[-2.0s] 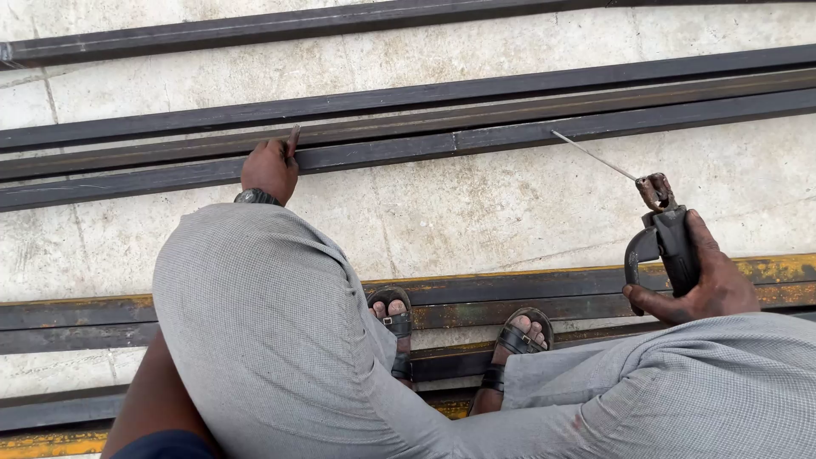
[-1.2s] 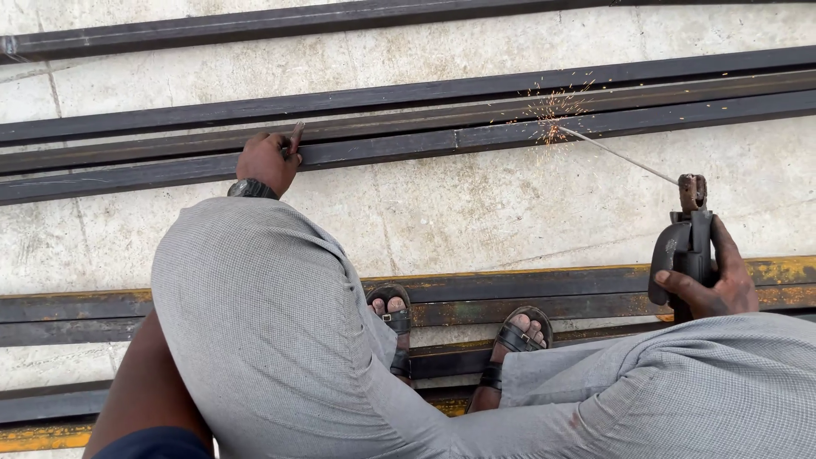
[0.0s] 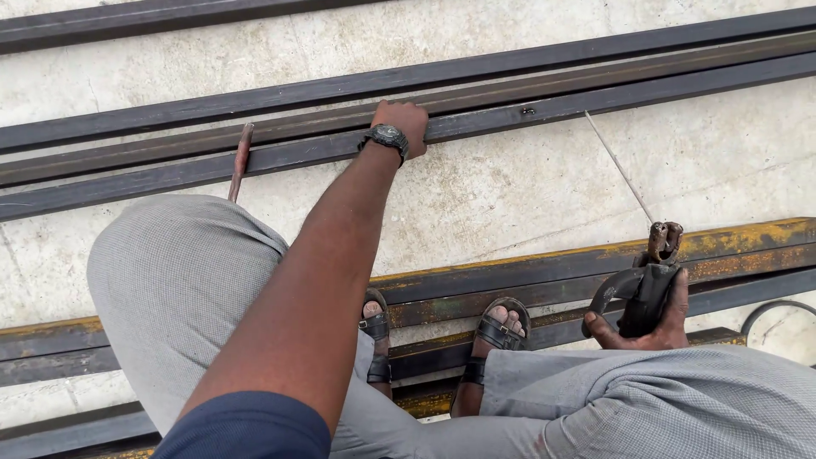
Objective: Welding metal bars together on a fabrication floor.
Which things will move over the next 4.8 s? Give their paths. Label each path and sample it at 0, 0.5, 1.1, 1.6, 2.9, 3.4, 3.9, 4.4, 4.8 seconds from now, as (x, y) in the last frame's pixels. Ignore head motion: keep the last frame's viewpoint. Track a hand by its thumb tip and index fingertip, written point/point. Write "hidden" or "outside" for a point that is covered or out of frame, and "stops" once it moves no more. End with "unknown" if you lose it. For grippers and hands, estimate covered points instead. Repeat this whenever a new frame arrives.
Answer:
black electrode holder with welding rod: (651, 286) (629, 277) (600, 251) (578, 249) (603, 261) (618, 274) (613, 266) (608, 266) hidden
dark square steel tube with welded seam: (427, 130) (426, 130) (424, 131) (422, 127) (420, 122) (421, 118) (422, 119) (419, 116) (405, 114)
left hand: (419, 147)/(415, 129) (419, 151)/(413, 132) (417, 150)/(412, 135) (418, 146)/(411, 129) (419, 145)/(412, 116) (413, 135)/(411, 119) (416, 135)/(412, 117) (415, 136)/(408, 117) (401, 130)/(395, 113)
right hand: (597, 317)/(687, 273) (577, 315)/(657, 261) (555, 290)/(631, 235) (542, 295)/(602, 232) (551, 292)/(633, 243) (554, 301)/(632, 251) (564, 324)/(623, 280) (558, 329)/(613, 281) unknown

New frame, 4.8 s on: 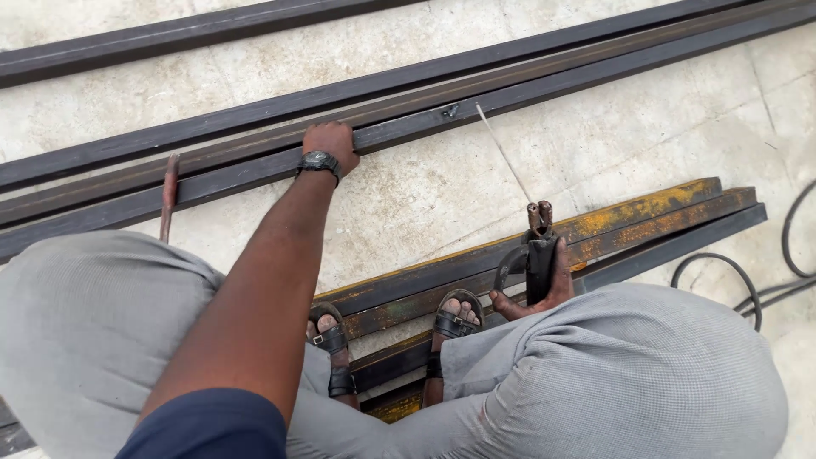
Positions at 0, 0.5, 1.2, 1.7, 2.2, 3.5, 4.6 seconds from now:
black electrode holder with welding rod: hidden hidden (531, 233) (482, 249) (473, 246) stops
dark square steel tube with welded seam: (357, 142) (349, 150) (371, 159) stops
left hand: (355, 157)/(347, 141) (351, 173)/(335, 150) (340, 180)/(336, 158) (300, 176)/(299, 164) stops

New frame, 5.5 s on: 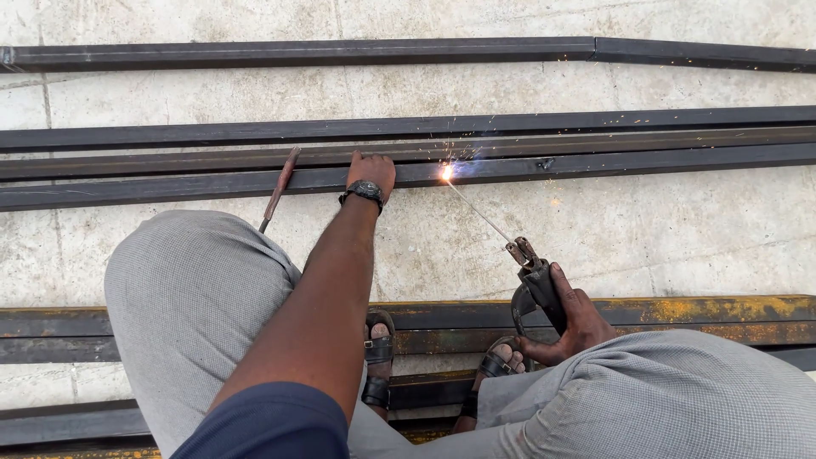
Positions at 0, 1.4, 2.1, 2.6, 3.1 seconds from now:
black electrode holder with welding rod: (537, 283) (490, 313) stops
right hand: (528, 342)/(556, 265) (494, 344)/(516, 318) (494, 340)/(513, 314) (492, 339)/(511, 315) (489, 332)/(509, 311)

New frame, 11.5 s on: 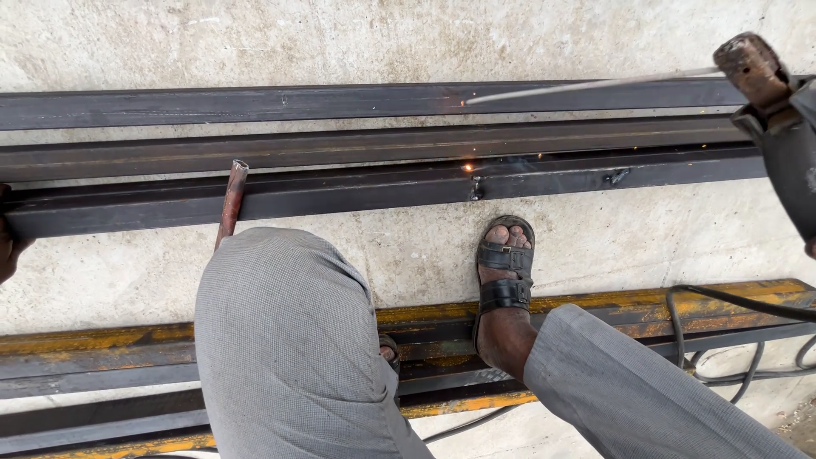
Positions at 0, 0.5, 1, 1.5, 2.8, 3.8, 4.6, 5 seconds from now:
black electrode holder with welding rod: hidden hidden (782, 266) (697, 370) (538, 278) (537, 274) (548, 278) (536, 276)
dark square steel tube with welded seam: hidden (464, 147) (468, 94) (455, 84) (438, 81) stops

